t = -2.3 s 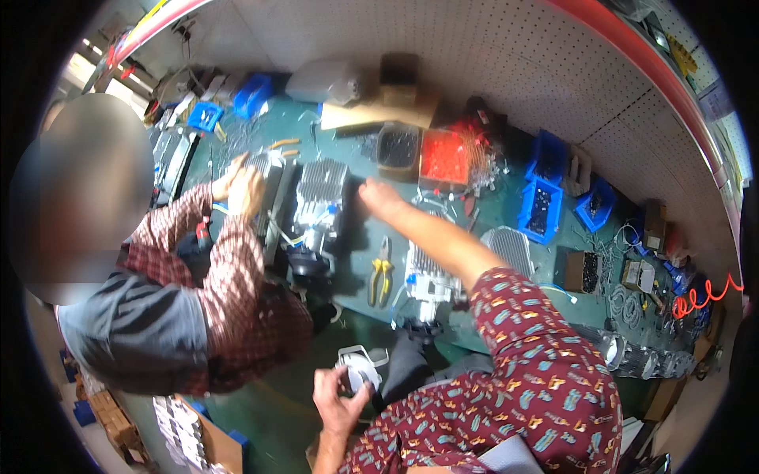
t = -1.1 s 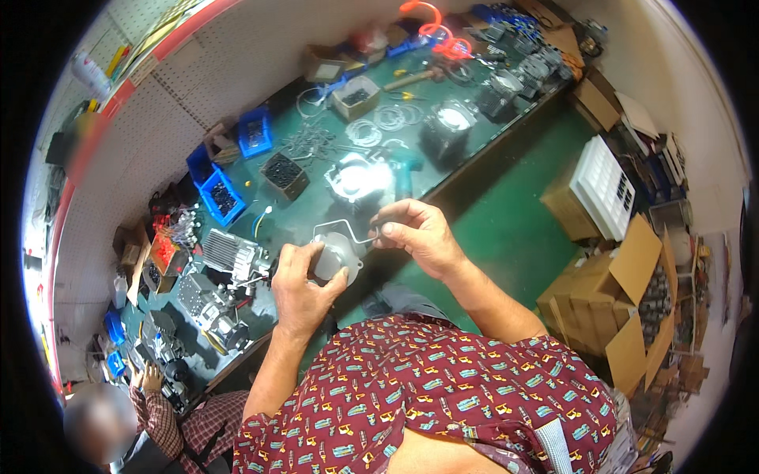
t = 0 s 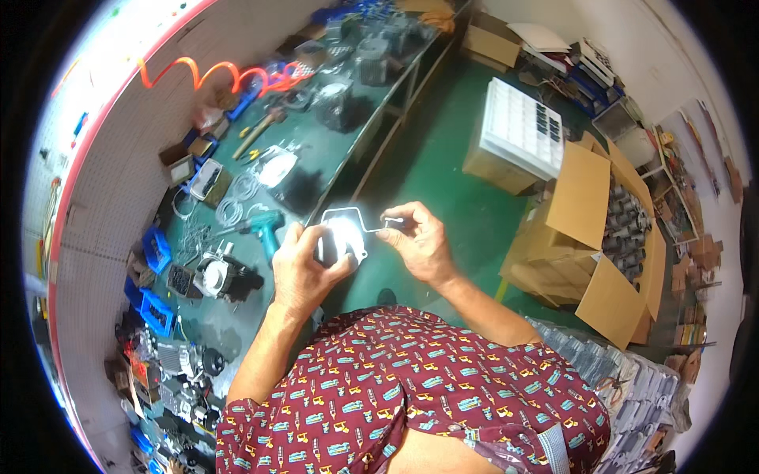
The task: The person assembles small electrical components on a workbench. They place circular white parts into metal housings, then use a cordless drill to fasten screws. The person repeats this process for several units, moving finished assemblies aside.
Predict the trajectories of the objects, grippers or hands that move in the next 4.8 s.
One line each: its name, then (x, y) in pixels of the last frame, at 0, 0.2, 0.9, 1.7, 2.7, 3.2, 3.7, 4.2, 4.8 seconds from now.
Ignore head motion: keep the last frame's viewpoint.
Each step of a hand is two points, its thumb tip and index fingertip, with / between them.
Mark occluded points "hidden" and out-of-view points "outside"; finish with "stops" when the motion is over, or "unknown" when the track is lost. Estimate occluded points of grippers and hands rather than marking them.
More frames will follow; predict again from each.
round white-capped motor part with bent wire: (340, 239) (394, 200) (423, 116) (424, 65) (405, 60) (412, 48) (419, 31) (397, 26) (377, 34)
left hand: (342, 257)/(326, 232) (391, 219)/(376, 193) (429, 131)/(416, 117) (427, 80)/(413, 72) (412, 74)/(400, 64) (418, 62)/(405, 53) (424, 46)/(412, 37) (404, 43)/(387, 36) (384, 50)/(369, 45)
right hand: (380, 233)/(386, 219) (425, 202)/(430, 193) (439, 126)/(445, 117) (434, 72)/(433, 63) (407, 62)/(402, 58) (402, 51)/(392, 49) (407, 38)/(398, 38) (381, 33)/(373, 36) (351, 39)/(344, 43)

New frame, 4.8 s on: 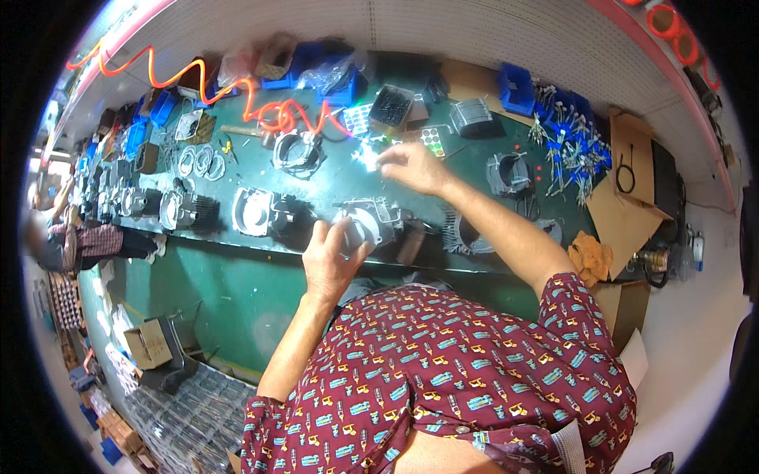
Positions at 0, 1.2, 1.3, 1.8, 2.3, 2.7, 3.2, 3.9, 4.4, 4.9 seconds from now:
round white-capped motor part with bent wire: (358, 230) (373, 222) stops
left hand: (362, 246)/(348, 220) (375, 236)/(364, 211) (376, 236)/(364, 212) (377, 236)/(365, 214) (372, 237)/(362, 218) (373, 234)/(361, 216) (320, 262)/(318, 258) (246, 345)/(248, 345) (193, 323)/(196, 324) (154, 273)/(157, 276)
right hand: (383, 171)/(378, 162) (365, 195)/(348, 196) (365, 196)/(350, 197) (362, 200)/(350, 194) (359, 205)/(357, 203) (356, 178)/(359, 178) (393, 178)/(393, 196) (184, 272)/(193, 281) (128, 241)/(136, 248) (130, 223)/(134, 230)

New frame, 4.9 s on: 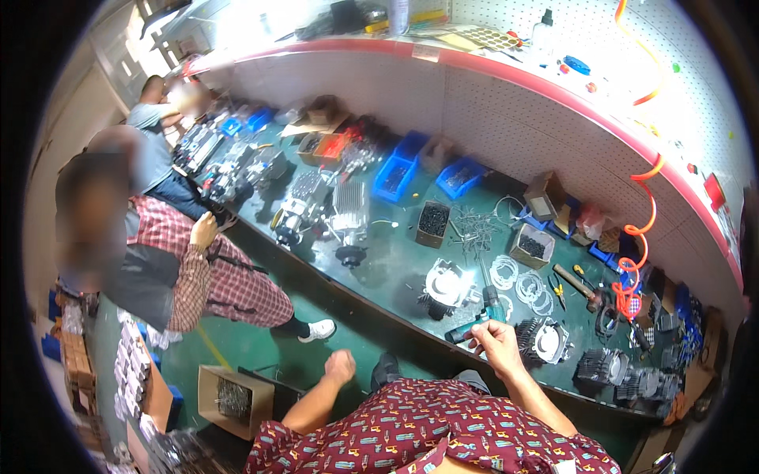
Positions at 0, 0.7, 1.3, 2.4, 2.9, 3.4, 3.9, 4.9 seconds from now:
round white-capped motor part with bent wire: (635, 394) (635, 394) (635, 394) (635, 394) (635, 394) (622, 389) (622, 393) (667, 411)
left hand: (348, 357)/(348, 361) (379, 317)/(381, 319) (378, 276)/(380, 276) (504, 395)/(502, 397) (606, 424)/(606, 404) (618, 398)/(608, 386) (614, 399)/(606, 394) (654, 418)/(663, 404)
right hand: (476, 326)/(471, 336) (490, 331)/(484, 338) (460, 320)/(453, 329) (462, 468)/(459, 466) outside outside (625, 461)/(620, 463) (654, 416)/(653, 408)

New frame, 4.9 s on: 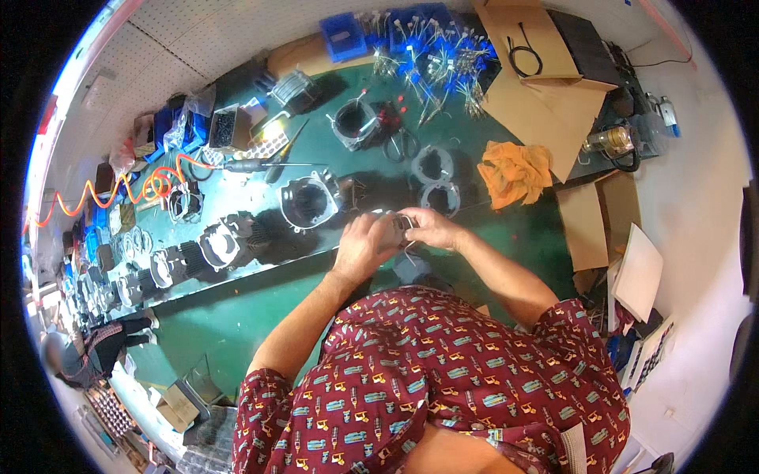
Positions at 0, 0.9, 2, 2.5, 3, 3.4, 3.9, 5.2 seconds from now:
round white-capped motor part with bent wire: (393, 231) (352, 258) (270, 276) (262, 272) (272, 216) (297, 199) (302, 198) (308, 197)
left hand: (388, 245)/(387, 215) (373, 270)/(361, 240) (311, 282)/(285, 267) (304, 278)/(277, 264) (306, 228)/(276, 213) (323, 212)/(299, 197) (327, 209)/(303, 193) (328, 211)/(305, 188)
right hand: (404, 235)/(391, 223) (372, 234)/(359, 226) (326, 185)/(320, 162) (329, 186)/(322, 165) (289, 159)/(276, 153) (302, 178)/(284, 177) (304, 179)/(292, 179) (304, 178)/(304, 179)

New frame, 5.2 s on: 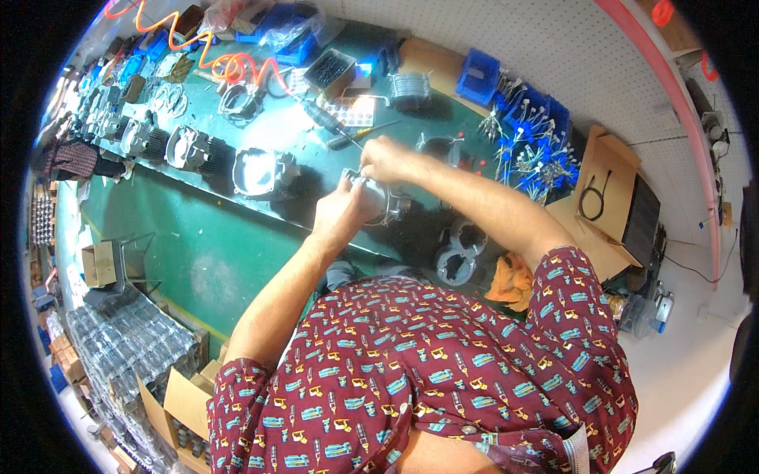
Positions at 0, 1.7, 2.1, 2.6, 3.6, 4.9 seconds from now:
teal cordless drill: hidden hidden hidden hidden (96, 167) (101, 127)
left hand: (367, 213)/(363, 181) (368, 208)/(364, 182) (370, 209)/(365, 186) (360, 205)/(355, 189) (182, 263)/(181, 260) (146, 154)/(145, 132)
right hand: (367, 171)/(365, 170) (365, 171)/(368, 169) (366, 172)/(371, 172) (370, 171)/(372, 160) (165, 214)/(169, 213) (135, 125)/(140, 124)

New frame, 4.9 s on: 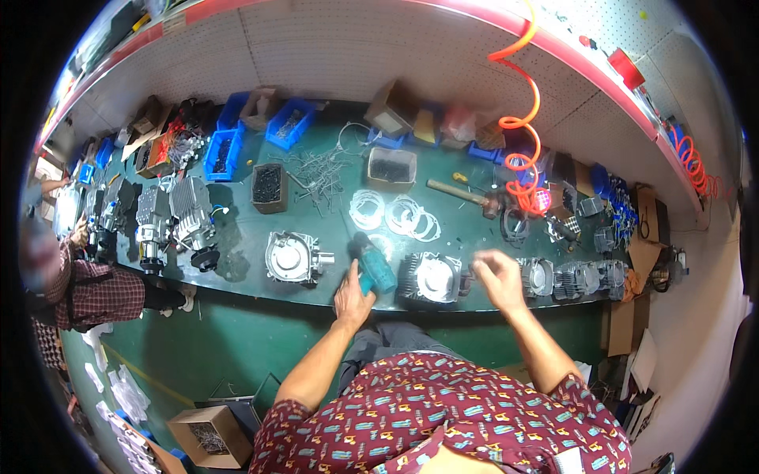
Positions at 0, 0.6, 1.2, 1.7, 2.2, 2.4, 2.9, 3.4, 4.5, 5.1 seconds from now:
teal cordless drill: (375, 268) (293, 317) (233, 300) (169, 241) (157, 227) (165, 241) (161, 252) (181, 250) (199, 245) (189, 245)
small black screws: hidden hidden (395, 176) (399, 168) (328, 237) (327, 237) (321, 248) hidden hidden (314, 236)
left hand: (372, 293)/(354, 261) (298, 367)/(290, 368) (263, 360)/(256, 359) (216, 324)/(212, 322) (220, 305)/(222, 290) (222, 309)/(225, 291) (216, 314)/(215, 302) (220, 307)/(217, 305) (218, 306)/(214, 305) (208, 308)/(209, 287)
right hand: (476, 262)/(474, 260) (381, 174)/(376, 172) (394, 182)/(397, 172) (399, 162)/(399, 167) (337, 236)/(332, 234) (337, 235)/(330, 233) (326, 242)/(319, 244) (304, 259)/(331, 229) (300, 262)/(320, 237) (320, 239)/(315, 231)

